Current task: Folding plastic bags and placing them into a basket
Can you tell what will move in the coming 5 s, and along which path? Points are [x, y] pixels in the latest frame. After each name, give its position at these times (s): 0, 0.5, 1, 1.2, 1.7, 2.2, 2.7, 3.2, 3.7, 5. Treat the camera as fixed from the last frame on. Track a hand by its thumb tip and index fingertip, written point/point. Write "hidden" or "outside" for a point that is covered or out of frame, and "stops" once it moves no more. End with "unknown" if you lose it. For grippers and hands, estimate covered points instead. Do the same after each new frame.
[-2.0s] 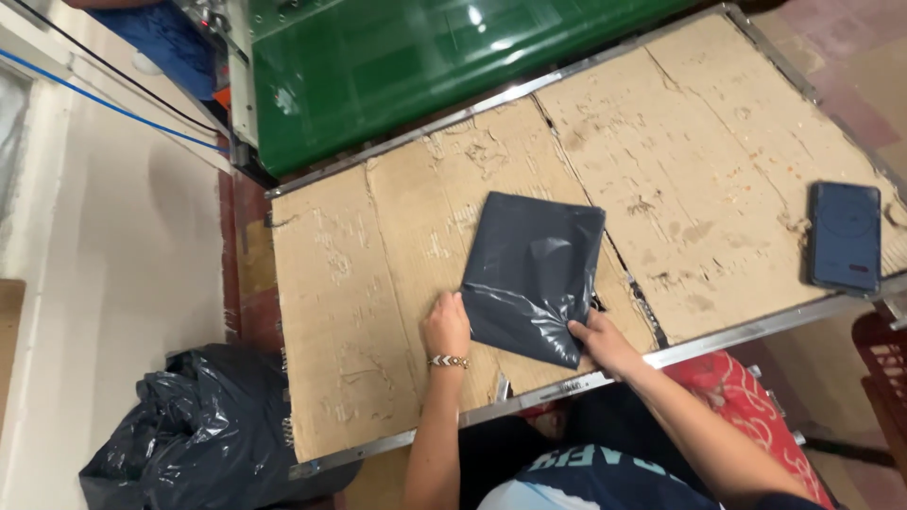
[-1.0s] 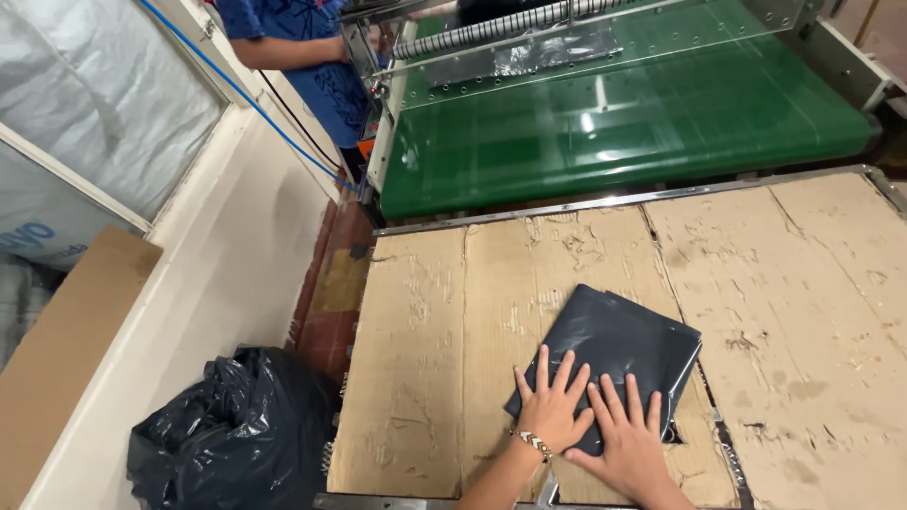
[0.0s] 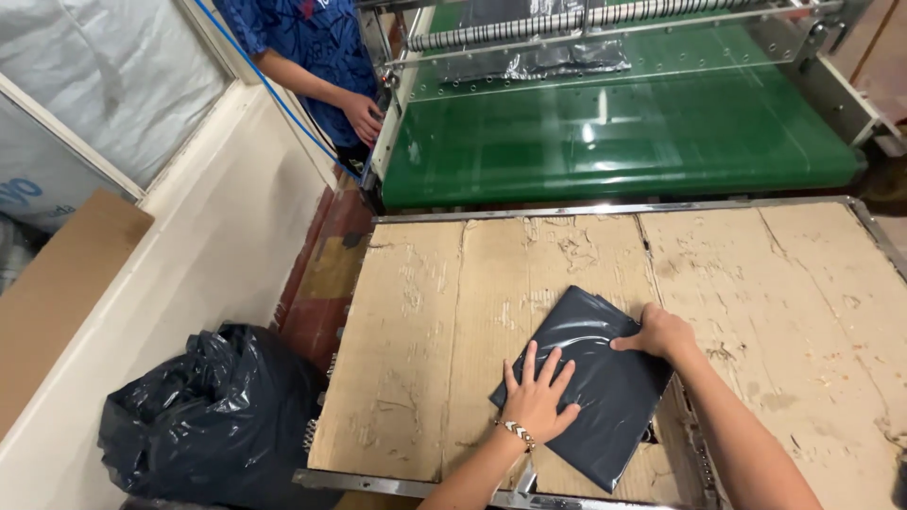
folded black plastic bag bundle: [588, 385] [592, 386] [630, 329] [606, 284] [519, 324] [523, 336] [539, 331] [574, 309] [548, 333] [525, 351]
left hand: [579, 406]/[573, 363] [569, 399]/[557, 358] [533, 370]/[530, 361] [535, 368]/[531, 361] [500, 350]/[505, 348] [505, 357]/[506, 363] [505, 361]/[506, 366] [509, 371]/[512, 372] [434, 350]/[477, 347] [484, 380]/[488, 368]
right hand: [609, 346]/[646, 320] [622, 350]/[628, 343] [651, 300]/[658, 304] [640, 267]/[650, 272] [557, 330]/[567, 330] [558, 356]/[565, 353] [578, 361]/[577, 353] [593, 350]/[586, 347] [602, 371]/[590, 376] [596, 347]/[577, 339]

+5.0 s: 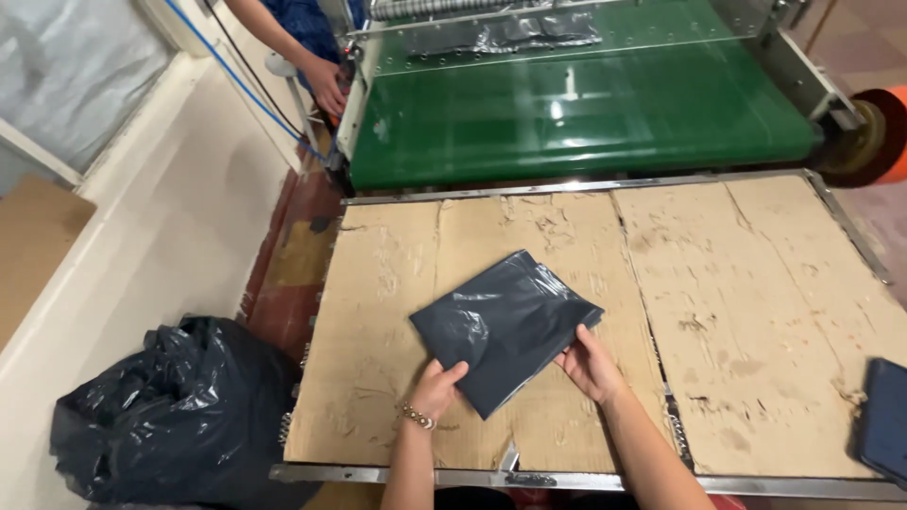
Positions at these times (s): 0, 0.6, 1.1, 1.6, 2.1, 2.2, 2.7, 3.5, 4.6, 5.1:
folded black plastic bag bundle: [506, 330] [509, 329] [508, 328] [506, 329] [505, 328] [503, 329] [503, 332] [500, 328] [500, 329] [498, 350]
left hand: [467, 360]/[469, 349] [468, 362]/[465, 346] [468, 361]/[465, 344] [466, 361]/[465, 345] [464, 362]/[462, 346] [464, 362]/[462, 346] [464, 364]/[462, 350] [463, 364]/[465, 366] [464, 362]/[465, 364] [495, 417]/[494, 444]
right hand: [577, 322]/[557, 315] [577, 329]/[563, 315] [574, 329]/[562, 316] [572, 330]/[560, 318] [571, 330]/[559, 320] [570, 329]/[558, 319] [569, 333]/[562, 323] [564, 333]/[558, 323] [564, 331]/[556, 322] [550, 333]/[554, 312]

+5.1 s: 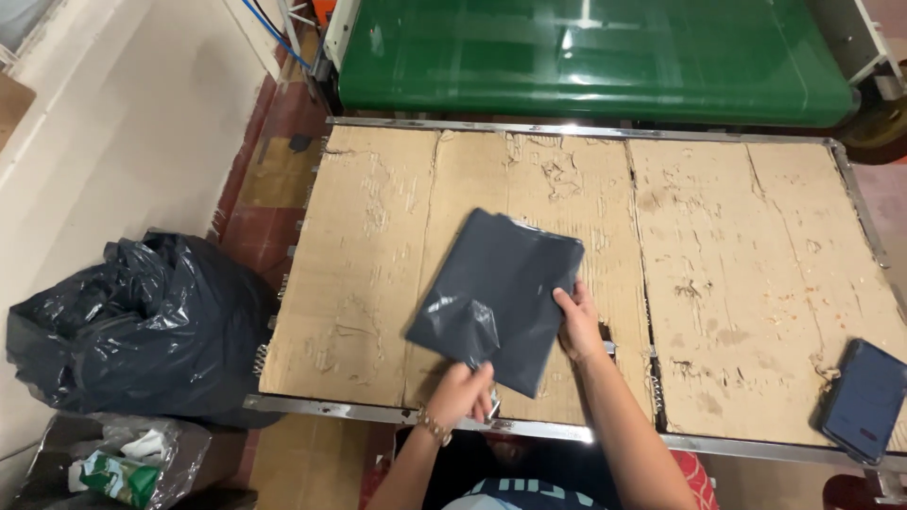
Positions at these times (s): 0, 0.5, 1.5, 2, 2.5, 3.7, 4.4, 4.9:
folded black plastic bag bundle: [499, 300] [498, 334] [434, 343] [415, 302] [352, 148] [296, 74] [283, 107] [267, 70]
long black plastic bag stack: hidden hidden hidden hidden hidden [539, 47] [543, 206] [528, 195]
left hand: [491, 367]/[487, 392] [448, 352]/[426, 351] [368, 339]/[360, 320] [358, 299]/[344, 278] [302, 124]/[296, 106] [234, 41]/[228, 33] [201, 61]/[200, 64] [184, 32]/[185, 30]
right hand: [555, 288]/[561, 267] [542, 326]/[541, 290] [492, 353]/[497, 306] [512, 318]/[518, 278] [561, 190]/[549, 188] [563, 182]/[559, 183] [563, 380]/[552, 368] [561, 382]/[553, 366]

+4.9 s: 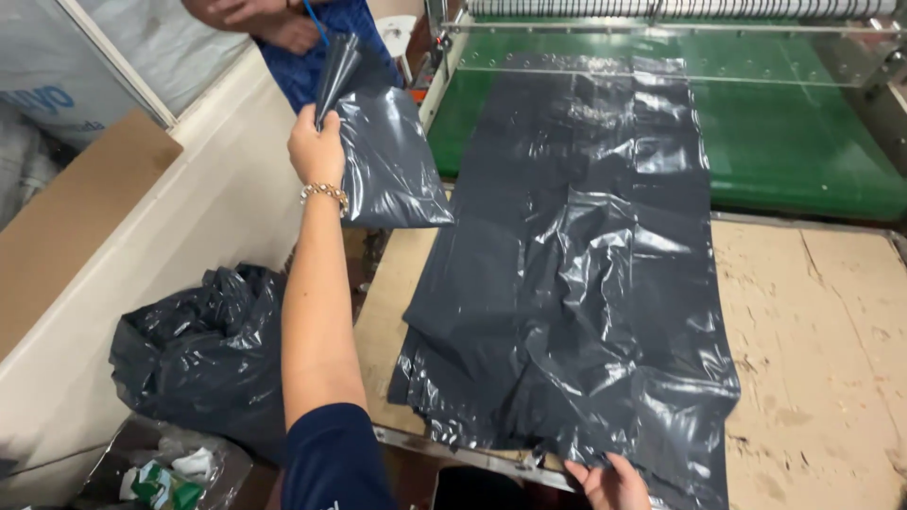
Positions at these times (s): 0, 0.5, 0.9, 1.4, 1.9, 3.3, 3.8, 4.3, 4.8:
folded black plastic bag bundle: [381, 146] [373, 154] [349, 162] [349, 162] [349, 162] hidden hidden hidden hidden
long black plastic bag stack: [584, 255] [582, 254] [581, 262] [585, 296] [592, 335] [590, 352] [579, 343] [568, 332] [569, 333]
left hand: [329, 117]/[329, 115] [322, 126]/[313, 121] [357, 236]/[343, 231] [595, 471]/[595, 489] [405, 408]/[406, 400] [440, 404]/[430, 401] [425, 390]/[405, 384] [412, 389]/[404, 386] [407, 398]/[396, 398]
right hand: [606, 449]/[598, 431] [608, 452]/[596, 430] [611, 443]/[599, 431] [621, 391]/[611, 389] outside [715, 492]/[754, 478] [686, 482]/[717, 467] [706, 480]/[720, 481] [718, 454]/[732, 458]

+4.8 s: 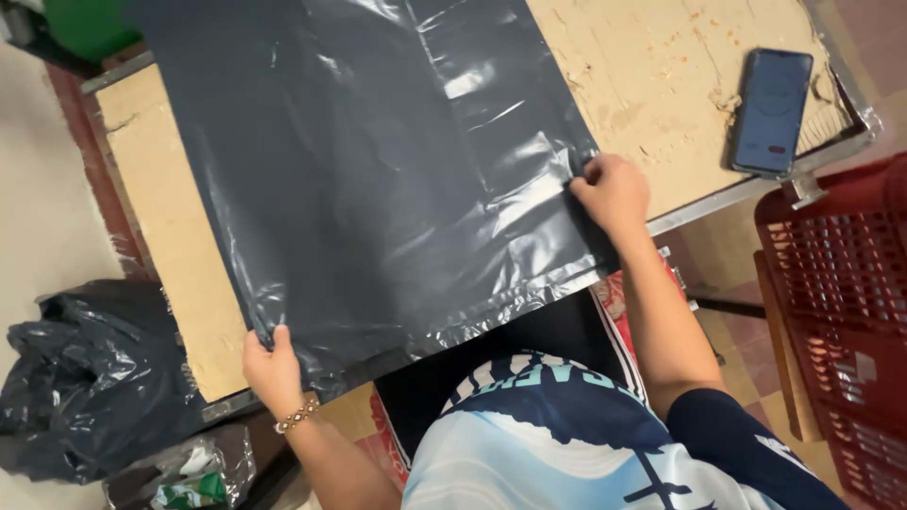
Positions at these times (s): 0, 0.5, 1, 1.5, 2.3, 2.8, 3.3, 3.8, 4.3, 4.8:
long black plastic bag stack: [390, 156] [388, 149] [401, 186] [369, 201] [374, 122] [368, 108] [357, 103] [359, 115] [371, 225] [329, 90]
left hand: [281, 325]/[271, 331] [338, 311]/[339, 309] [243, 323]/[237, 324] [204, 283]/[179, 269] [246, 316]/[217, 325] [261, 315]/[261, 327] [304, 302]/[272, 314] [265, 301]/[282, 310] [138, 446]/[138, 428] [205, 253]/[205, 268]
right hand: [577, 182]/[590, 177] [570, 175]/[609, 158] [593, 163]/[604, 139] [505, 258]/[508, 246] [556, 199]/[570, 186] [535, 181]/[540, 175] [551, 163]/[582, 150] [564, 158]/[561, 162] unknown

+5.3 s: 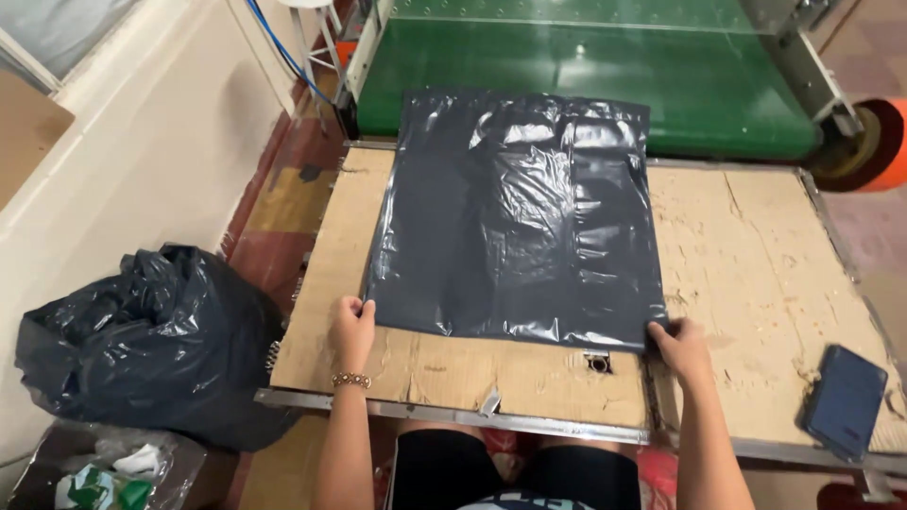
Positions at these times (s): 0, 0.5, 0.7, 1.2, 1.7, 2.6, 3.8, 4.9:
long black plastic bag stack: [519, 224] [518, 289] [524, 275] [518, 284] [512, 284] [519, 310] [517, 320] [531, 295]
left hand: [371, 304]/[361, 308] [396, 393]/[377, 382] [500, 409]/[496, 365] [478, 291]/[463, 252] [509, 264]/[507, 229] [443, 240]/[430, 236] [470, 227]/[462, 202] [367, 254]/[374, 248]
right hand: [651, 324]/[667, 326] [642, 416]/[654, 399] [517, 418]/[525, 374] [570, 298]/[588, 265] [604, 200]/[629, 186] [650, 247]/[642, 241] [560, 230]/[565, 216] [695, 286]/[694, 280]

